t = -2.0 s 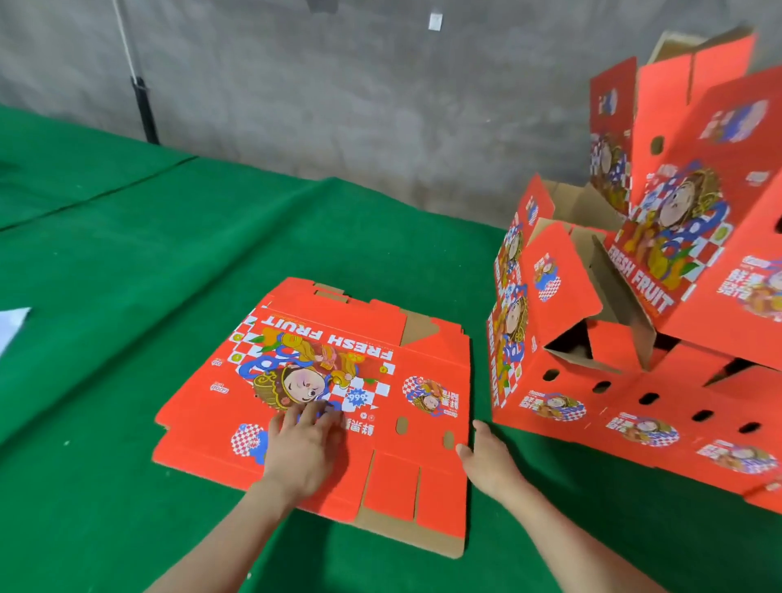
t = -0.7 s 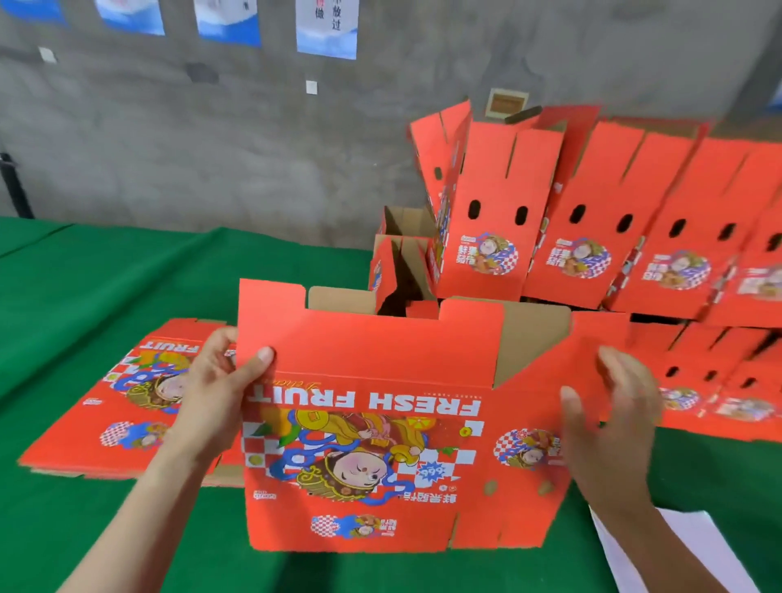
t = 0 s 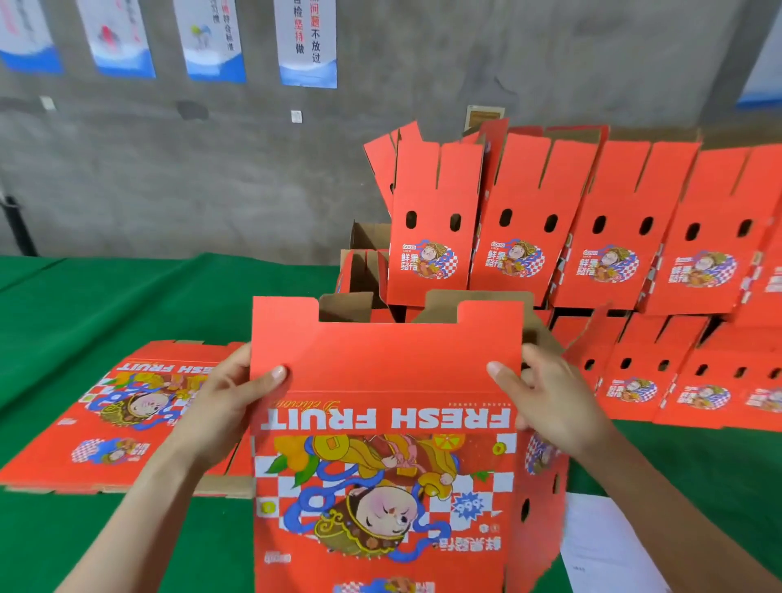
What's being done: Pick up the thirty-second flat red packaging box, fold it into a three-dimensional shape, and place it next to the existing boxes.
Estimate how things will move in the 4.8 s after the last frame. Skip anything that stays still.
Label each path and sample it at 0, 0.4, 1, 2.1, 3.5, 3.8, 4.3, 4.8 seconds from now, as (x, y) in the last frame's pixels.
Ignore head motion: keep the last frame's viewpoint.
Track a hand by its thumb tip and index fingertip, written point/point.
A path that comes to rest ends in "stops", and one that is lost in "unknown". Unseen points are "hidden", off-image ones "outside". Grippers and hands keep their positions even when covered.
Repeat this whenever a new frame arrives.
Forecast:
red fresh fruit box: (397, 452) (421, 453) (458, 480) (460, 479) (453, 481) (452, 486) (454, 487) (455, 494)
left hand: (283, 374)/(298, 353) (273, 311)/(318, 365) (334, 375)/(328, 405) (360, 422)/(379, 339) (407, 392)/(404, 385) (415, 400)/(398, 369) (414, 409)/(389, 362) (408, 364)/(402, 350)
right hand: (488, 359)/(508, 372) (532, 363)/(527, 372) (602, 433)/(642, 465) (555, 427)/(542, 364) (514, 385)/(505, 362) (505, 401)/(497, 367) (501, 407)/(500, 370) (522, 361)/(500, 355)

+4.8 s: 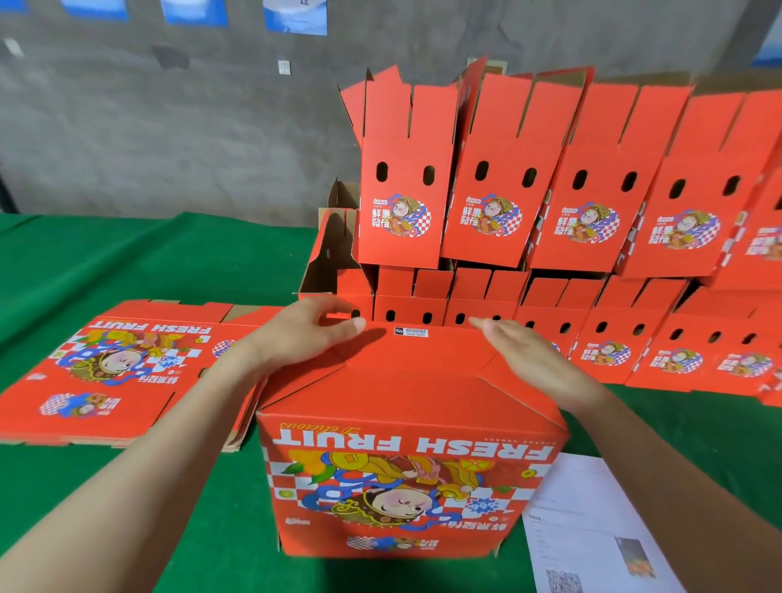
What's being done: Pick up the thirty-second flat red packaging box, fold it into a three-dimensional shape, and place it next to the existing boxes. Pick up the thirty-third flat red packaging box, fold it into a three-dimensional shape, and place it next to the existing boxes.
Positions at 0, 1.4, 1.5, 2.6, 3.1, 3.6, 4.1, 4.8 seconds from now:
red fresh fruit box: (407, 446) (428, 326) (436, 335) outside outside outside (726, 384) (726, 384)
left hand: (364, 319)/(361, 306) (325, 346)/(334, 305) (334, 334)/(334, 321) (710, 369)/(718, 388) (760, 350)/outside outside (657, 299)/(659, 277) (160, 361)/(158, 366)
right hand: (482, 318)/(464, 313) (540, 349)/(526, 325) (540, 369)/(536, 336) (711, 410)/outside (750, 394)/outside (781, 375)/outside (721, 310)/(712, 310) (313, 370)/(310, 359)

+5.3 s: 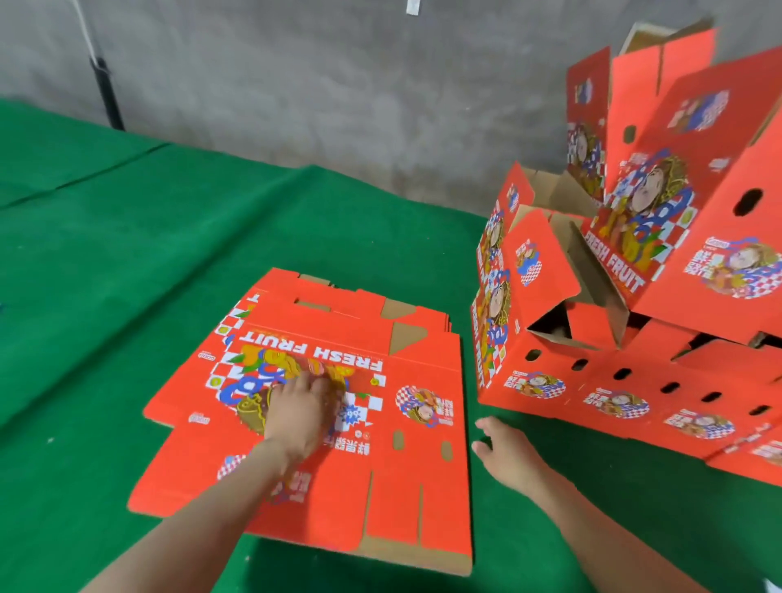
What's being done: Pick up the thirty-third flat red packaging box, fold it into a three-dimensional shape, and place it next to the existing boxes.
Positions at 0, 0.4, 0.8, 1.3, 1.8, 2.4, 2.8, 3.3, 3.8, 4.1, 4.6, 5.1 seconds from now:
red fresh fruit box: (318, 428) (328, 428) (446, 405) outside hidden hidden hidden hidden hidden hidden hidden hidden
left hand: (335, 396)/(329, 373) (293, 389)/(268, 370) (269, 295)/(247, 295) (470, 326)/(473, 296) (649, 412)/(655, 375) (630, 351)/(657, 398) (615, 419)/(688, 457) (637, 457)/(766, 478) (679, 485)/(607, 420) (649, 502)/(642, 424) (697, 540)/(781, 505) outside/(771, 489)
right hand: (474, 441)/(476, 419) (458, 396)/(457, 403) (572, 371)/(573, 393) outside outside outside outside outside outside outside outside outside

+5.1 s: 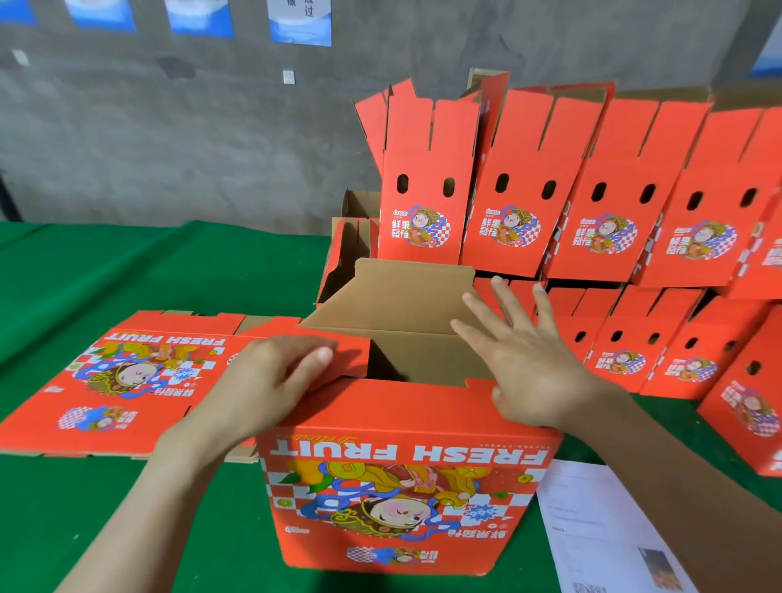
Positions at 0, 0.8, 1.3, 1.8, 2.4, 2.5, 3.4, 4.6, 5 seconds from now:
red fresh fruit box: (403, 434) (399, 437) (402, 453) (403, 452) (406, 455) (404, 456) (465, 410) (700, 371) (748, 368)
left hand: (333, 352)/(341, 338) (349, 347)/(363, 269) (359, 376)/(360, 337) (364, 392)/(367, 311) (337, 325)/(337, 290) (294, 314)/(298, 303) (343, 403)/(343, 379) (631, 352)/(640, 374) (628, 314)/(654, 346)
right hand: (496, 375)/(452, 306) (487, 371)/(475, 368) (455, 364)/(456, 323) (446, 383)/(452, 328) (501, 325)/(488, 310) (531, 329)/(517, 321) (585, 357)/(538, 355) (761, 398)/outside (629, 385)/(640, 349)

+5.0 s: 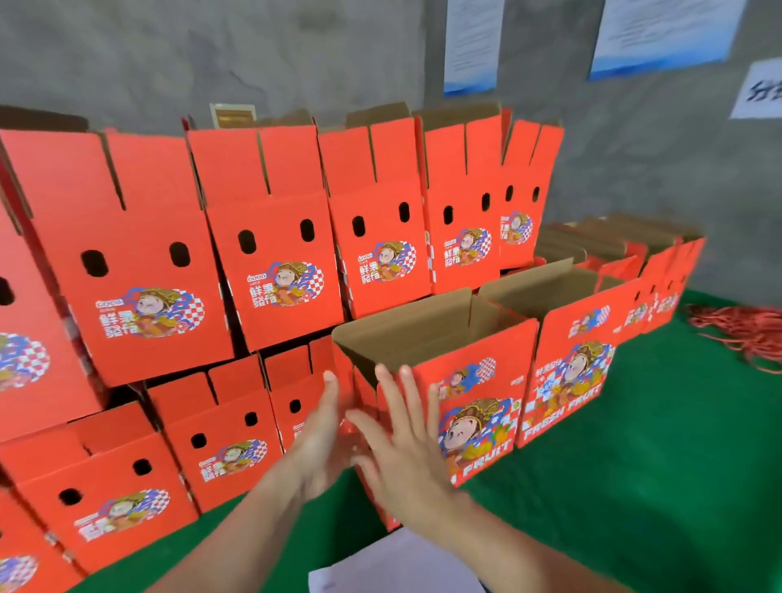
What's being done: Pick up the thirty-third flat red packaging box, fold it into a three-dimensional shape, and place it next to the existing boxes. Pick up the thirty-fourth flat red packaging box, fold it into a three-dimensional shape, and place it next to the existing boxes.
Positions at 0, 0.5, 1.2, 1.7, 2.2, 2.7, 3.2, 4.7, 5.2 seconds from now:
red fresh fruit box: (442, 397) (479, 372) (476, 393) outside stops
left hand: (334, 372)/(376, 392) (398, 353)/(421, 366) (363, 344)/(391, 358) outside outside outside outside unknown
right hand: (360, 458)/(353, 413) (417, 443)/(409, 387) (434, 408)/(426, 369) (90, 556)/(79, 525) outside outside outside outside outside

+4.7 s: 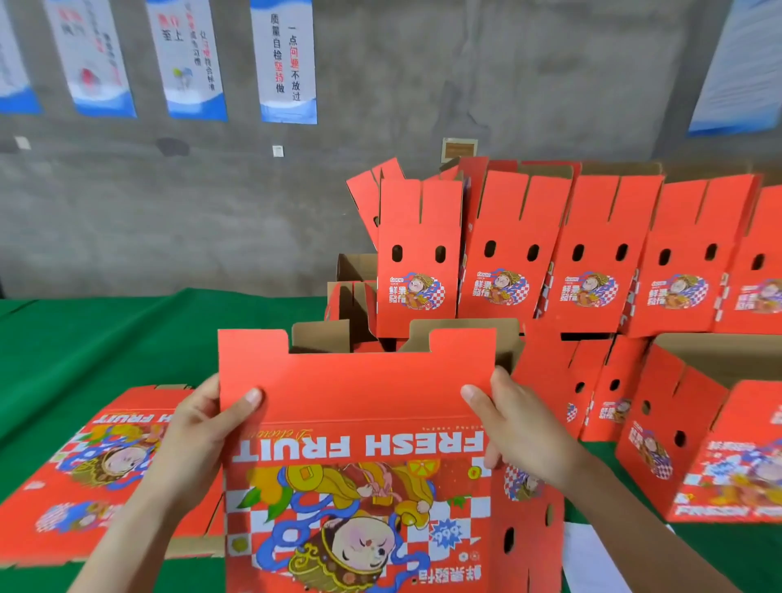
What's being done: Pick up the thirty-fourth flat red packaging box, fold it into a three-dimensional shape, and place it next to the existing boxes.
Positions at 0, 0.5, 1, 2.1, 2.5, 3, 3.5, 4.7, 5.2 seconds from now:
red fresh fruit box: (379, 465) (397, 459) (408, 476) (442, 508) (443, 510) (438, 506) (441, 532) (438, 531) (431, 529)
right hand: (461, 383)/(477, 398) (513, 397)/(505, 393) (520, 417)/(538, 443) (528, 461)/(501, 385) (542, 456)/(471, 389) (516, 447)/(449, 406) (523, 424)/(512, 411) (486, 436)/(484, 402) (555, 466)/(555, 511)

